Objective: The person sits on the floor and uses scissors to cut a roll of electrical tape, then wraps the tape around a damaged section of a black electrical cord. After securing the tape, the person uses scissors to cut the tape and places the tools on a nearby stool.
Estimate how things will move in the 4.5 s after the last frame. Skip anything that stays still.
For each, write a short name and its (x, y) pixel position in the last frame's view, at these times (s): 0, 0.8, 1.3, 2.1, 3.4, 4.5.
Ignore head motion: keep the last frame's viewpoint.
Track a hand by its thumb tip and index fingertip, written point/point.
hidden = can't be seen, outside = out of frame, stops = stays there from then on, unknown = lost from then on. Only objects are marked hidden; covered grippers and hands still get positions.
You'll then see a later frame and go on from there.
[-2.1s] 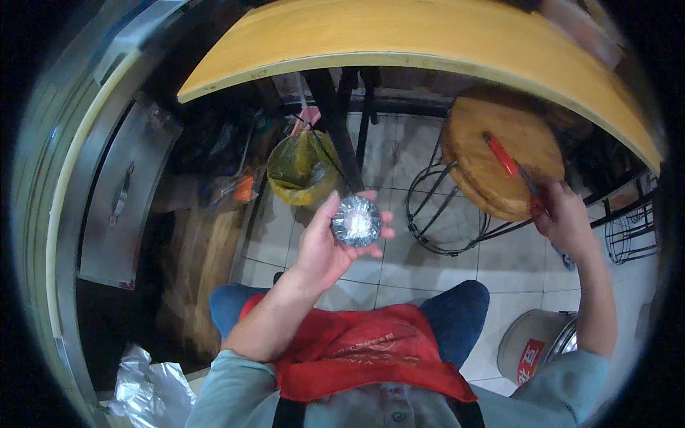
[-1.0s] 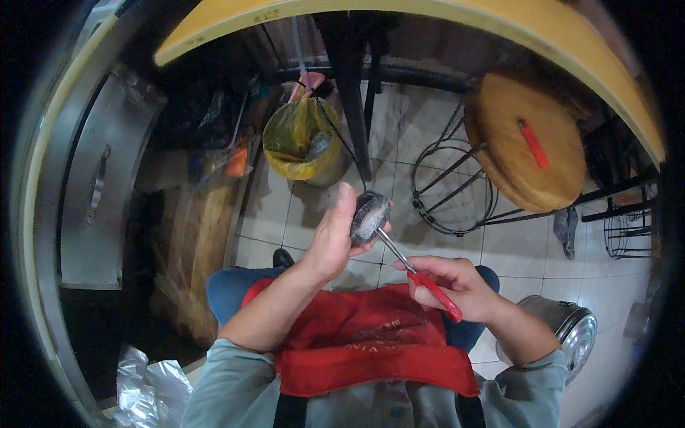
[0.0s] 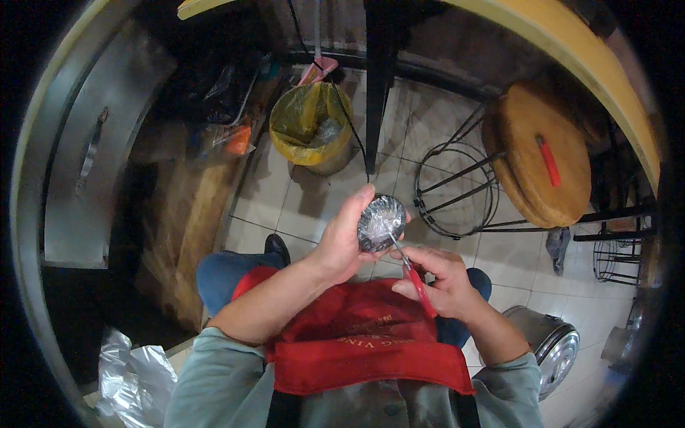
black electrical tape roll: (381, 223) (386, 249) (403, 242) (422, 222) (407, 238) (386, 260)
red-handled scissors: (411, 271) (449, 240) (434, 240) (450, 220) (580, 169) (569, 171)
clear plastic wrapper: (381, 223) (415, 239) (375, 201) hidden (577, 147) (583, 146)
white round paper label: hidden hidden hidden hidden (412, 241) (426, 274)
left hand: (364, 187)/(404, 219) (401, 271)/(407, 262) (391, 209)/(400, 219) (408, 236)/(398, 223) (408, 235)/(409, 229) (417, 258)/(412, 243)
right hand: (393, 292)/(399, 255) (432, 259)/(426, 240) (403, 252)/(417, 221) (427, 220)/(439, 202) (580, 173)/(587, 155) (399, 290)/(414, 231)

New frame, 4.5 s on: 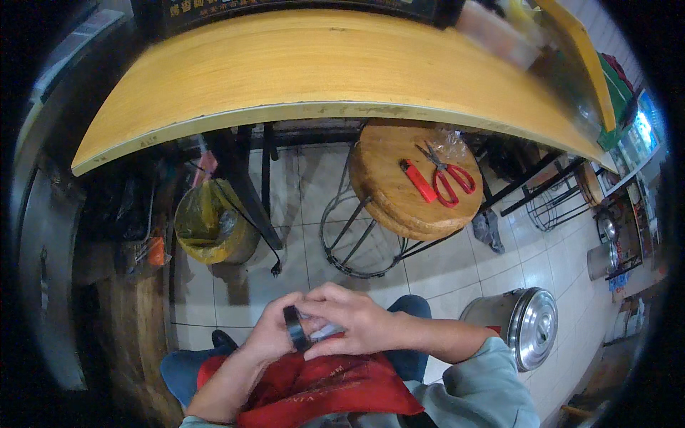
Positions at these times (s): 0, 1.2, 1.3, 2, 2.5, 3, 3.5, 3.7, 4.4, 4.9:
black electrical tape roll: (298, 327) (280, 295) (279, 295) (281, 320) (288, 322) (288, 325) (274, 312) (271, 311) (288, 313) (281, 307)
white round paper label: (324, 331) (426, 148) stops
left hand: (322, 317)/(315, 306) (283, 304)/(276, 279) (281, 306)/(274, 281) (275, 328)/(271, 306) (271, 330)/(267, 306) (273, 335)/(275, 317) (264, 320)/(262, 298) (264, 319)/(262, 297) (274, 319)/(273, 298) (271, 319)/(268, 298)
right hand: (312, 349)/(300, 301) (301, 306)/(297, 285) (301, 308)/(298, 286) (305, 323)/(294, 310) (317, 331)/(299, 318) (309, 324)/(293, 314) (305, 319)/(283, 305) (300, 319)/(282, 306) (313, 314)/(299, 309) (308, 312)/(293, 304)

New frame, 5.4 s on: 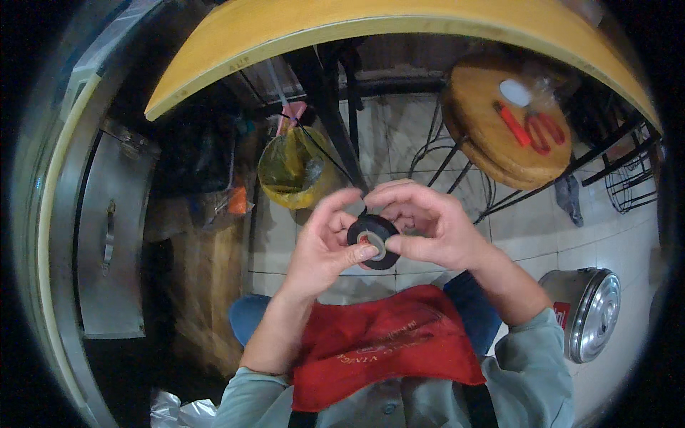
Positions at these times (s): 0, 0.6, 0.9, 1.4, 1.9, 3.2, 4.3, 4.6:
black electrical tape roll: (374, 242) (363, 252) (362, 229) (315, 213) (304, 213) (305, 218) (299, 216) (300, 216)
left hand: (374, 247)/(360, 216) (369, 238)/(369, 235) (365, 221)/(370, 219) (319, 206)/(319, 201) (316, 231)/(305, 202) (313, 236)/(307, 211) (301, 226)/(301, 207) (301, 225)/(302, 207)
right hand: (393, 246)/(379, 205) (380, 271)/(385, 248) (375, 256)/(387, 237) (330, 227)/(335, 212) (323, 219)/(314, 206) (327, 226)/(316, 214) stops

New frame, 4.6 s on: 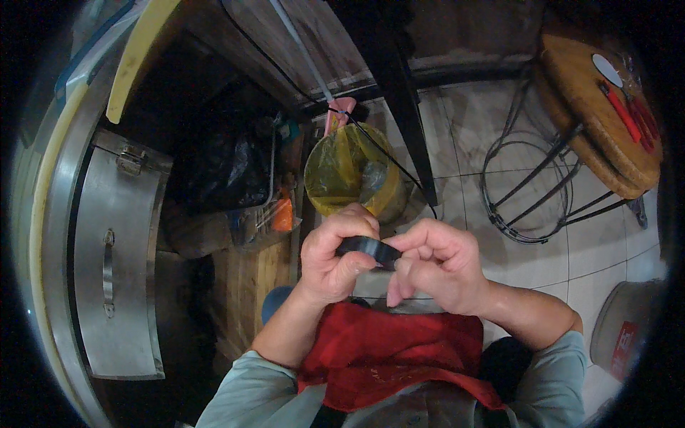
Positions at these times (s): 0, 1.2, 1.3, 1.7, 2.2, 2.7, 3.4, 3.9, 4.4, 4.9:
black electrical tape roll: (369, 250) (359, 249) (360, 246) (367, 242) (375, 247) (349, 246) (376, 248) (366, 247) (362, 234) (404, 267)
left hand: (371, 269)/(371, 236) (377, 279)/(359, 238) (385, 276)/(360, 237) (396, 268)/(377, 240) (399, 275)/(387, 249) (378, 274)/(351, 241) (400, 277)/(382, 246) (390, 278)/(367, 241) (357, 258)/(351, 219) (406, 261)/(402, 249)
right hand: (404, 265)/(392, 252) (404, 249)/(396, 238) (405, 246)/(402, 232) (410, 250)/(412, 238) (411, 256)/(420, 252) (430, 232)/(429, 230) (410, 251)/(419, 239) (414, 226)/(407, 220) (433, 216)/(432, 222) (404, 253)/(414, 248)

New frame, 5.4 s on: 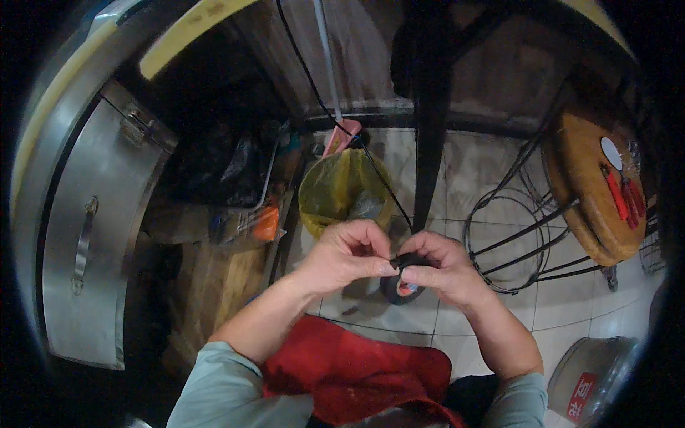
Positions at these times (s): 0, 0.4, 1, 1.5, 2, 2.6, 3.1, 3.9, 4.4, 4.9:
black electrical tape roll: (405, 279) (419, 263) (429, 256) (433, 257) (442, 275) (395, 271) (414, 277) (418, 267) (435, 280) (432, 269)
black electrical cord: (361, 143) (361, 143) (361, 143) (357, 142) (373, 184) (360, 228) (392, 228) (383, 210) (393, 213) (402, 202)
left hand: (391, 268)/(386, 255) (376, 269)/(387, 243) (376, 264)/(374, 262) (329, 148)/(325, 142) (362, 166)/(363, 176) (326, 234)/(333, 214) (360, 240)/(360, 202) (353, 222)/(362, 206) (350, 205)/(354, 185) (346, 203)/(357, 162)
right hand: (405, 275)/(402, 253) (412, 275)/(419, 254) (420, 268)/(428, 251) (423, 268)/(427, 246) (433, 294)/(435, 268) (411, 286)/(391, 257) (415, 304)/(405, 264) (414, 290)/(408, 251) (438, 304)/(429, 261) (445, 293)/(433, 248)

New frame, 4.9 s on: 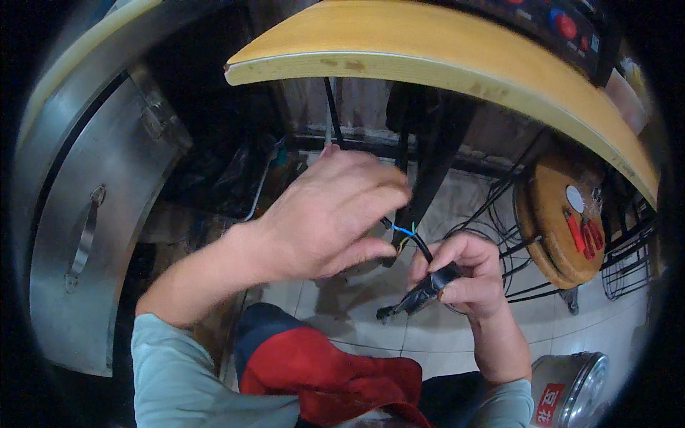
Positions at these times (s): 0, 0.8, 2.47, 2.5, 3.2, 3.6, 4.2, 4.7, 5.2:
black electrical tape roll: (437, 284) (448, 269) (433, 219) (434, 219) (417, 224) (409, 223) (386, 231) (381, 285) (383, 296)
black electrical cord: (405, 231) (399, 240) (389, 259) (390, 260) (388, 266) (378, 277) (386, 257) (404, 256) (413, 251)
left hand: (373, 230)/(395, 201) (391, 249)/(389, 247) (373, 269)/(373, 254) (373, 269)/(373, 255) (368, 263)/(361, 252) (364, 265)/(382, 235) (369, 248)/(364, 241) (384, 254)/(379, 250) (385, 254)/(387, 250)
right hand: (446, 301)/(438, 268) (449, 290)/(447, 258) (430, 241)/(422, 213) (431, 240)/(423, 213) (413, 249)/(405, 224) (400, 248)/(393, 223) (389, 243)/(397, 203) (394, 268)/(399, 253) (404, 259)/(411, 250)

